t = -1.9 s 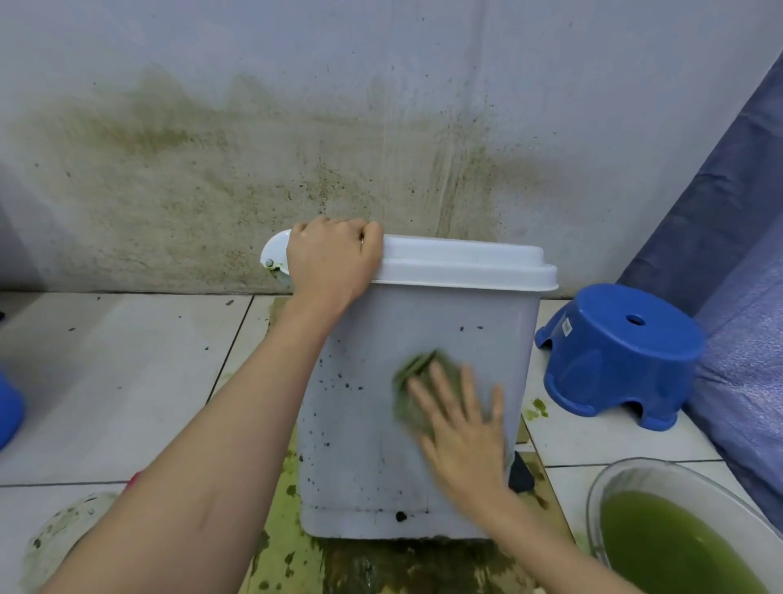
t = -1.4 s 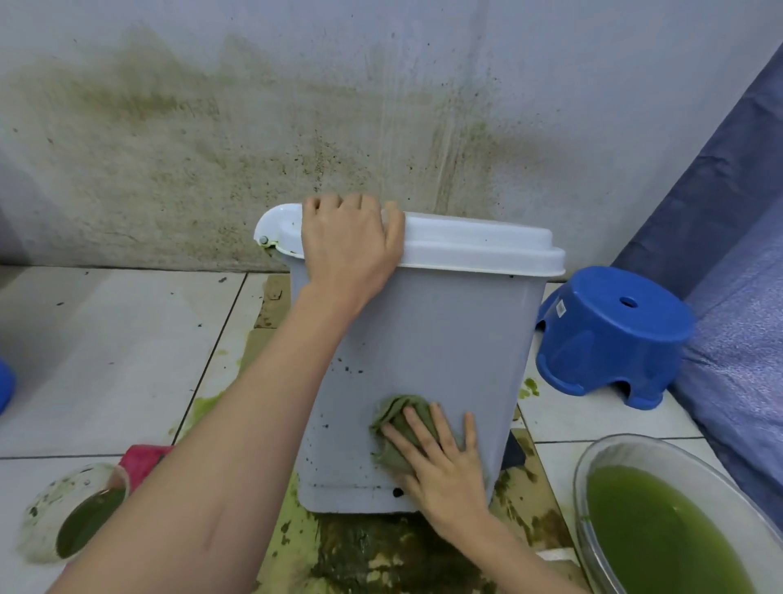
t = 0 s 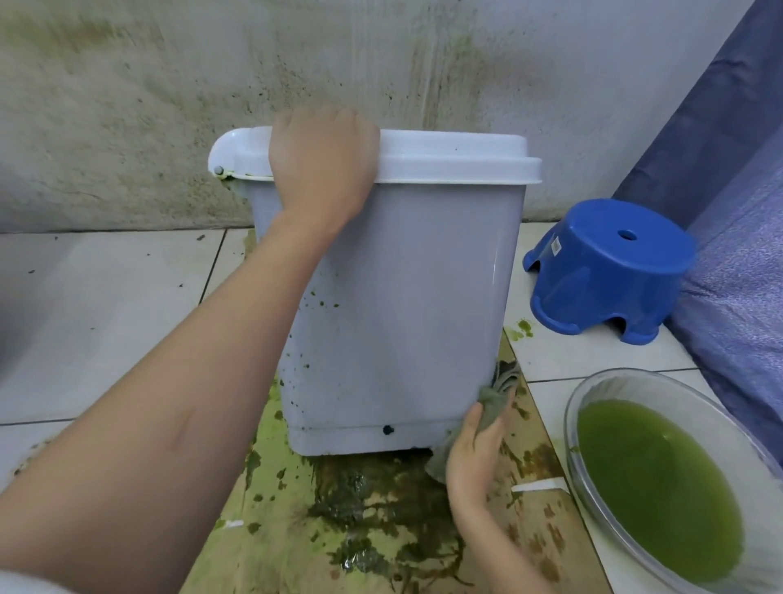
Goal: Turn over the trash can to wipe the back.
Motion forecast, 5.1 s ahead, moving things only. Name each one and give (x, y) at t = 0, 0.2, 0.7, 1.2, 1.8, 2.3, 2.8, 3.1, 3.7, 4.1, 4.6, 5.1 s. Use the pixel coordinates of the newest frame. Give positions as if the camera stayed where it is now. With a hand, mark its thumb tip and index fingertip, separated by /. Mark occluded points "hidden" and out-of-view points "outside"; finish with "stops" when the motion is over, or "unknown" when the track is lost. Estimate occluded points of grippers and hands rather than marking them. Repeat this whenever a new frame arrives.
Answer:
grey trash can with white lid: (387, 279) (385, 278) (389, 278) (381, 290) (388, 293) (385, 294) (383, 292) (378, 294) (372, 291) (383, 299) (374, 293) (376, 295)
green cleaning cloth: (480, 416) (409, 442) (481, 344) (490, 253) (397, 347) (373, 304) (363, 326) (372, 258) (390, 190) (299, 187) (341, 173) (314, 184)
left hand: (345, 121)/(341, 157) (350, 118)/(341, 152) (348, 126)/(342, 157) (340, 126)/(336, 157) (350, 127)/(340, 151) (289, 110)/(332, 121) (258, 103)/(323, 121) (253, 94)/(321, 126) (213, 37)/(280, 79) (201, 48)/(255, 66) (224, 43)/(279, 62) (226, 49)/(277, 65)
right hand: (479, 395)/(510, 382) (396, 425)/(440, 407) (489, 326)/(518, 314) (523, 196)/(527, 195) (377, 370)/(373, 319) (372, 333)/(344, 272) (385, 342)/(333, 320) (397, 246)/(360, 210) (405, 215)/(356, 163) (297, 209)/(260, 170) (312, 191)/(303, 150) (276, 159)/(289, 149)

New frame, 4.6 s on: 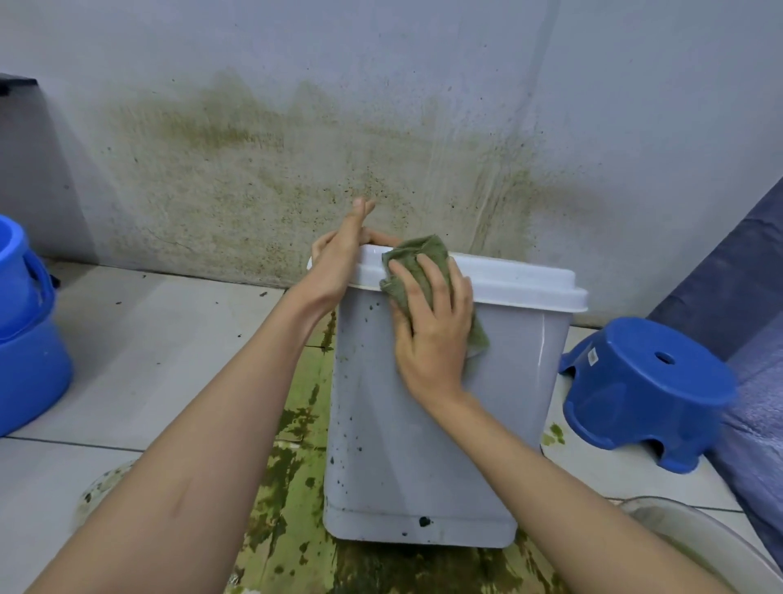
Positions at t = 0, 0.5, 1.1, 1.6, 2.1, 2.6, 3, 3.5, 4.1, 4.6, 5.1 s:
grey trash can with white lid: (440, 389) (440, 391) (443, 388) (445, 379) (441, 367) (442, 362) (445, 365) (445, 370) (439, 375) (442, 375) (448, 377)
green cleaning cloth: (426, 284) (403, 290) (504, 368) (418, 342) (473, 386) (462, 505) (463, 526) (518, 383) (533, 359) (512, 451) (437, 399)
left hand: (366, 192)/(396, 202) (364, 194)/(391, 200) (419, 248)/(421, 241) (397, 230)/(418, 238) (414, 236)/(409, 236) (403, 240)/(400, 239) (404, 242)/(400, 241) (405, 243)/(403, 242) (404, 244)/(403, 244) (404, 244)/(402, 244) (386, 231)/(419, 250)
right hand: (400, 295)/(399, 263) (380, 270)/(387, 260) (484, 352)/(521, 326) (408, 356)/(397, 315) (474, 406)/(457, 364) (506, 520)/(456, 493) (497, 550)/(441, 513) (520, 396)/(529, 351) (591, 304)/(570, 298) (526, 423)/(550, 404) (438, 420)/(413, 372)

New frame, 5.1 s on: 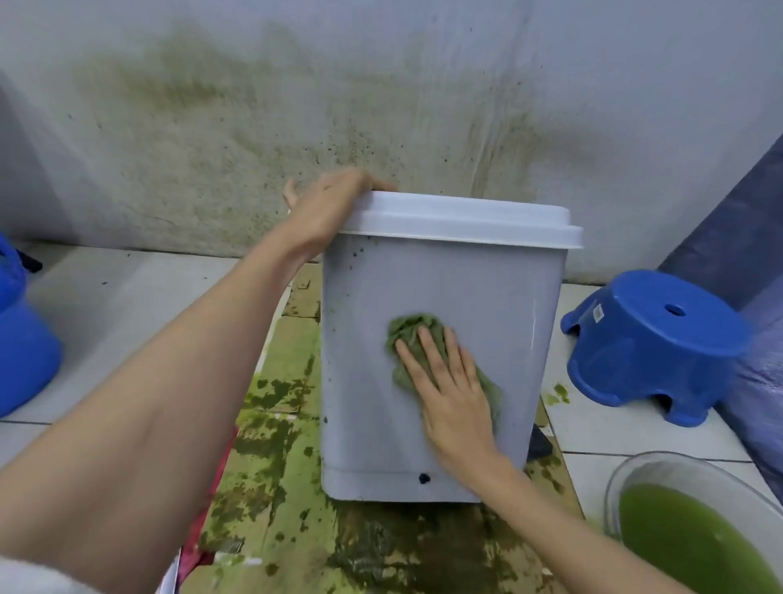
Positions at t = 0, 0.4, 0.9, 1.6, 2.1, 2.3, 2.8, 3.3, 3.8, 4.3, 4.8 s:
green cleaning cloth: (431, 361) (368, 355) (382, 298) (391, 506) (366, 428) (374, 493) (376, 488) (368, 382) (361, 394) (370, 502) (497, 424)
left hand: (364, 179)/(403, 199) (340, 157)/(395, 192) (341, 159)/(398, 193) (363, 207)/(398, 196) (362, 205)/(398, 196) (360, 207)/(397, 195) (362, 204)/(397, 194) stops
right hand: (432, 384)/(403, 334) (341, 369)/(321, 338) (366, 311)/(347, 275) (360, 540)/(356, 512) (377, 443)/(347, 420) (382, 499)/(351, 492) (384, 525)/(347, 506) (370, 389)/(341, 363) (374, 376)/(351, 369) (383, 503)/(352, 499) (489, 417)/(514, 381)

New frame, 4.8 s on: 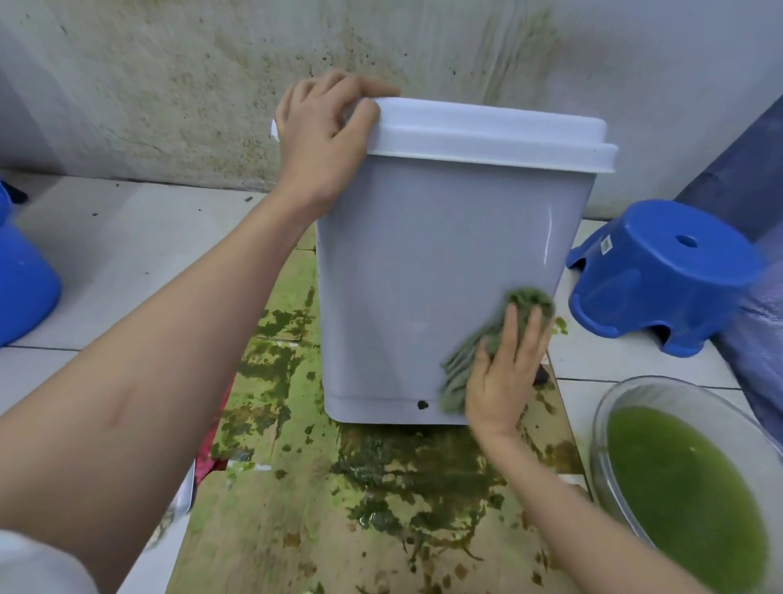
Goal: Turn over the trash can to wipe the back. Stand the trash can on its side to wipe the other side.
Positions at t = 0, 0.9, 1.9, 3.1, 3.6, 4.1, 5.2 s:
grey trash can with white lid: (447, 255) (441, 261) (441, 268) (468, 345) (446, 340) (424, 336) (406, 343)
green cleaning cloth: (495, 345) (440, 445) (520, 249) (444, 234) (476, 241) (508, 248) (486, 270)
left hand: (363, 101)/(397, 89) (361, 104)/(390, 95) (364, 99)/(394, 101) (326, 225)/(356, 141) unknown
right hand: (488, 339)/(515, 304) (484, 437)/(488, 424) (484, 230)/(530, 194) (492, 111)/(521, 46) unknown

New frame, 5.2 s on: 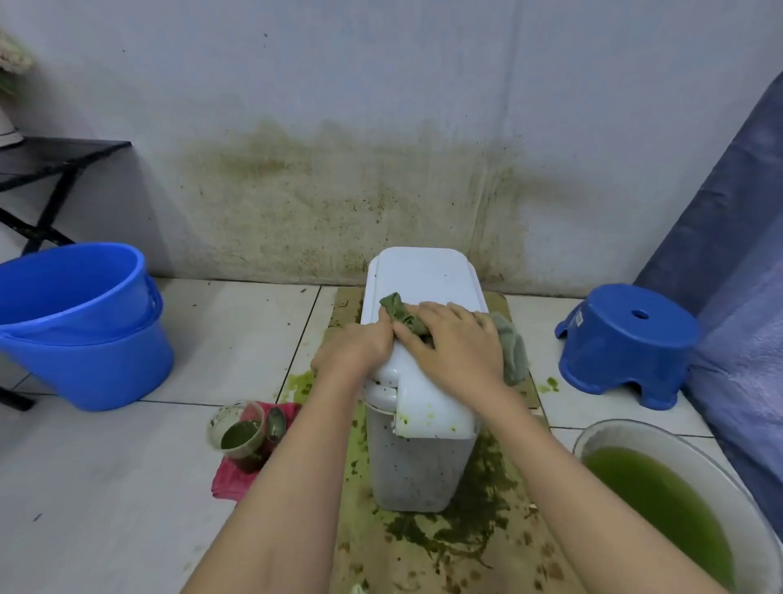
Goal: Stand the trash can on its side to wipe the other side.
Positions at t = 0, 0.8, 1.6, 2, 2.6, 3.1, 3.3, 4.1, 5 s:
grey trash can with white lid: (423, 374) (425, 384) (424, 381) (426, 384) (430, 388) (452, 412) (434, 389) (425, 350) (427, 317)
green cleaning cloth: (459, 333) (373, 386) (394, 432) (414, 442) (430, 466) (503, 387) (474, 381) (462, 338) (439, 277)
left hand: (393, 303)/(376, 333) (379, 317)/(377, 323) (397, 441)/(389, 407) (402, 424)/(387, 373) (466, 518)/(488, 459) (508, 342)/(505, 286) (441, 364)/(430, 318) (424, 248)/(441, 259) (438, 211)/(444, 205)
right hand: (396, 320)/(404, 298) (461, 335)/(484, 318) (463, 341)/(489, 321) (464, 340)/(490, 320) (528, 347)/(496, 339) (532, 351)/(524, 315) (452, 393)/(456, 344) (447, 328)/(492, 310) (430, 268)/(456, 249)

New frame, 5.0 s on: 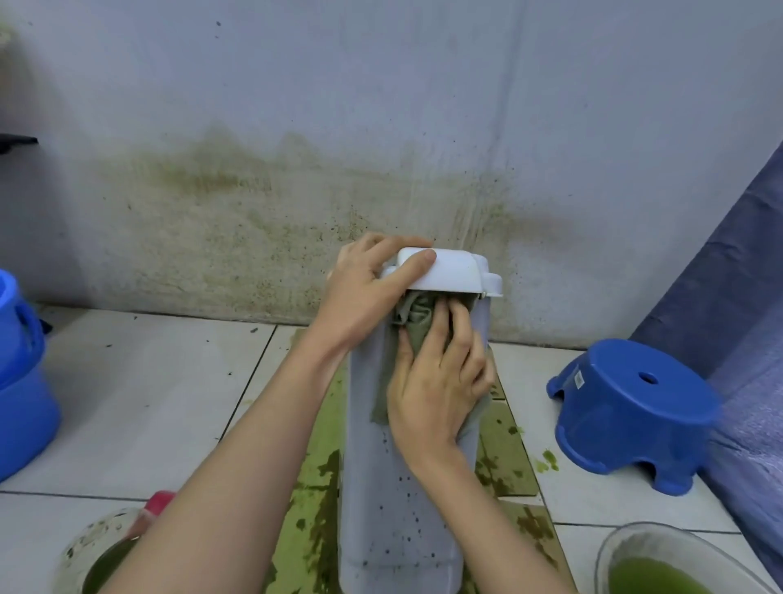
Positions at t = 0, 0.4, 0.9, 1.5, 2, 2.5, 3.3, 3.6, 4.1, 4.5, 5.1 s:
grey trash can with white lid: (410, 410) (412, 410) (413, 401) (417, 397) (415, 407) (418, 414) (427, 409) (426, 412) (430, 401) (438, 399) (417, 389)
green cleaning cloth: (426, 343) (419, 351) (385, 462) (435, 446) (447, 374) (453, 353) (449, 349) (444, 353) (447, 350) (461, 402) (426, 491)
left hand: (432, 252)/(438, 243) (425, 246)/(434, 239) (425, 245)/(434, 238) (427, 244)/(436, 240) (417, 249)/(428, 242) (428, 251)/(436, 246) (441, 251)/(448, 245) (445, 252)/(453, 245) (458, 248)/(467, 242) (475, 250)/(485, 246) (419, 248)/(427, 243)
right hand: (415, 329)/(451, 305) (402, 358)/(430, 314) (393, 466)/(357, 433) (418, 460)/(441, 410) (457, 320)/(478, 287) (449, 328)/(484, 310) (414, 323)/(445, 291) (412, 348)/(433, 313) (410, 328)/(438, 300) (424, 390)/(439, 351) (386, 489)/(395, 447)

